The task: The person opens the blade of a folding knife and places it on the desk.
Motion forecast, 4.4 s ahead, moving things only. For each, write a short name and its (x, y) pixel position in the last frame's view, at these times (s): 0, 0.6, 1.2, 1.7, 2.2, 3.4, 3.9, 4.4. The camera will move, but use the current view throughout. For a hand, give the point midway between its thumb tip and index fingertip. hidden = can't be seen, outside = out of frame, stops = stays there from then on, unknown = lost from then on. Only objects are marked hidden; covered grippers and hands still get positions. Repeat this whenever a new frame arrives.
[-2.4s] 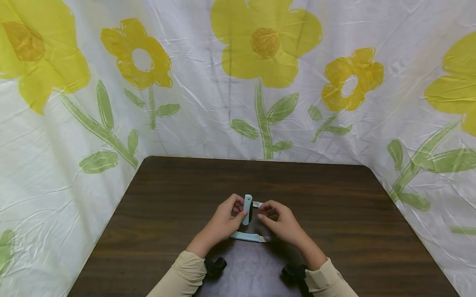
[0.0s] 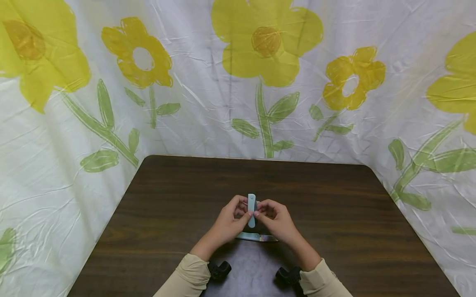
right hand: (252, 212) (253, 213) (257, 214) (253, 213) (251, 213) (257, 214) (262, 215) (265, 214)

